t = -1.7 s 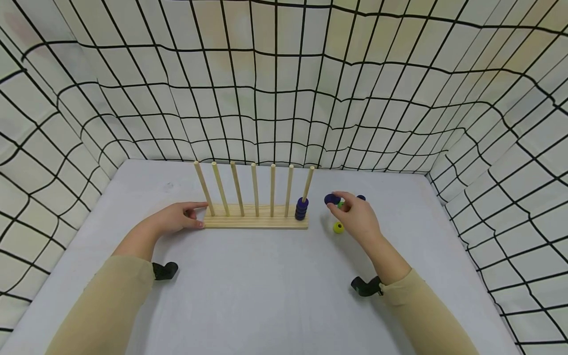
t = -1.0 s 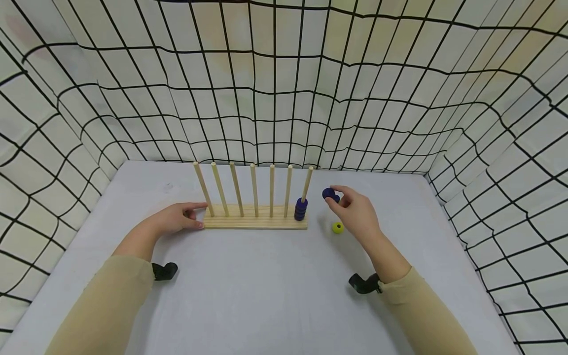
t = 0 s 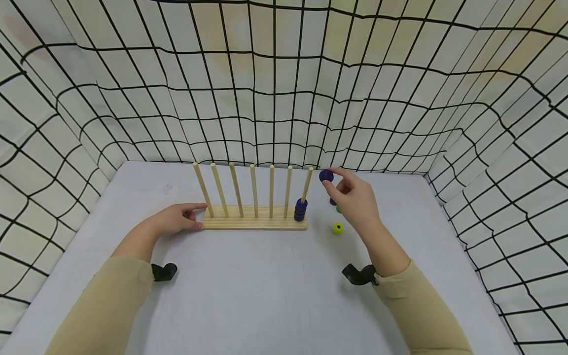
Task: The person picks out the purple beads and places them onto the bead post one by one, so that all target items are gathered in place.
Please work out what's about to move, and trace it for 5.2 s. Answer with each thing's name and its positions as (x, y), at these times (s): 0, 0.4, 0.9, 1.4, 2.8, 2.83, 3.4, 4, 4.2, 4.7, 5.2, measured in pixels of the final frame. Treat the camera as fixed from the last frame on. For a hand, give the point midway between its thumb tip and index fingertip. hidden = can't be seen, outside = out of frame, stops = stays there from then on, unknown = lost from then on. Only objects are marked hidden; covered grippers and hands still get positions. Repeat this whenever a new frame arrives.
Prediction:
purple bead: (326, 176) (323, 171) (319, 169) (314, 168) (309, 172) (309, 172) (308, 178) (307, 183) (306, 185) (306, 190) (304, 195)
right hand: (315, 177) (312, 172) (307, 169) (303, 169) (297, 171) (297, 171) (298, 176) (296, 180) (295, 183) (294, 188) (293, 193)

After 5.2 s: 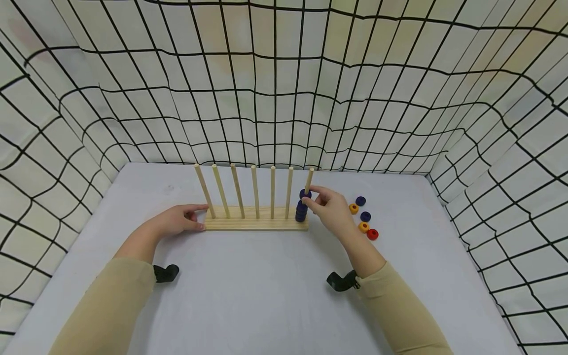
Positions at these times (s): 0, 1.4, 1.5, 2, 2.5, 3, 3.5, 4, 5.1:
right hand: (294, 193) (297, 199) (299, 199) (315, 200) (337, 203) (355, 206) (358, 211) (358, 215) (355, 216)

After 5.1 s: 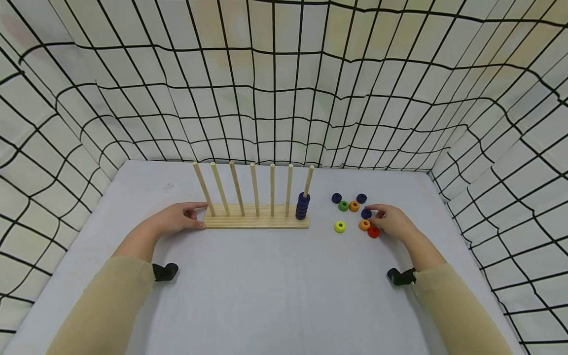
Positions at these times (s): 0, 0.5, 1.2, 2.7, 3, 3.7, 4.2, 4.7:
purple bead: (367, 213) (369, 211) (371, 205) (354, 201) (351, 199) (340, 190) (330, 179) (325, 169)
right hand: (356, 214) (356, 211) (358, 206) (342, 202) (338, 200) (327, 191) (318, 180) (312, 169)

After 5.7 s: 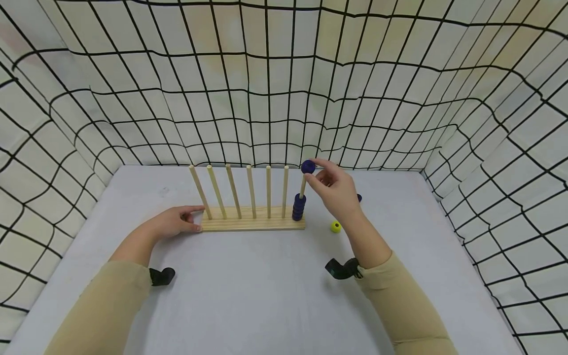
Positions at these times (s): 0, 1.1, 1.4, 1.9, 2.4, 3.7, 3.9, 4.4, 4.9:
purple bead: (308, 167) (305, 173) (304, 177) (304, 182) (303, 186) (301, 194) stops
right hand: (297, 169) (294, 175) (294, 177) (293, 181) (292, 186) (293, 197) (301, 197) (331, 196) (347, 198)

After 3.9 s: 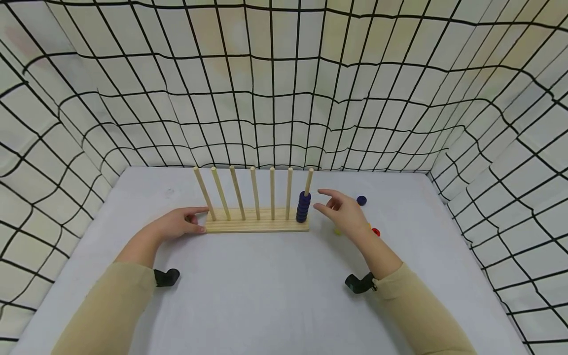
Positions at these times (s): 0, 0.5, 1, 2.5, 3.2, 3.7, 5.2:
right hand: (305, 198) (336, 197) (352, 200) (350, 201) (351, 202) (355, 199) (342, 196)

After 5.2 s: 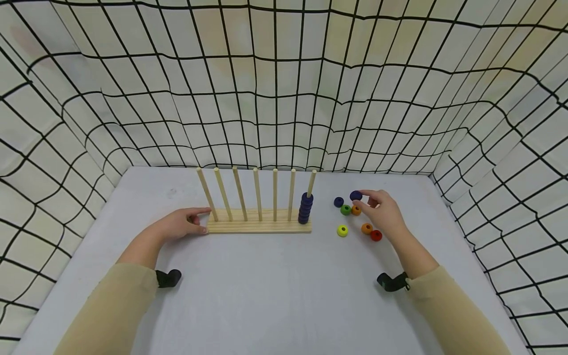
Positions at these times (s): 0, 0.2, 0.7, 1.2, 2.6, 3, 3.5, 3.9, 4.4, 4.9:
purple bead: (356, 196) (353, 195) (346, 193) (337, 187) (317, 169) (315, 169) (314, 172) (312, 177) (310, 186) (308, 193)
right hand: (345, 197) (342, 197) (334, 194) (326, 189) (307, 171) (305, 172) (303, 174) (302, 177) (300, 187) (298, 194)

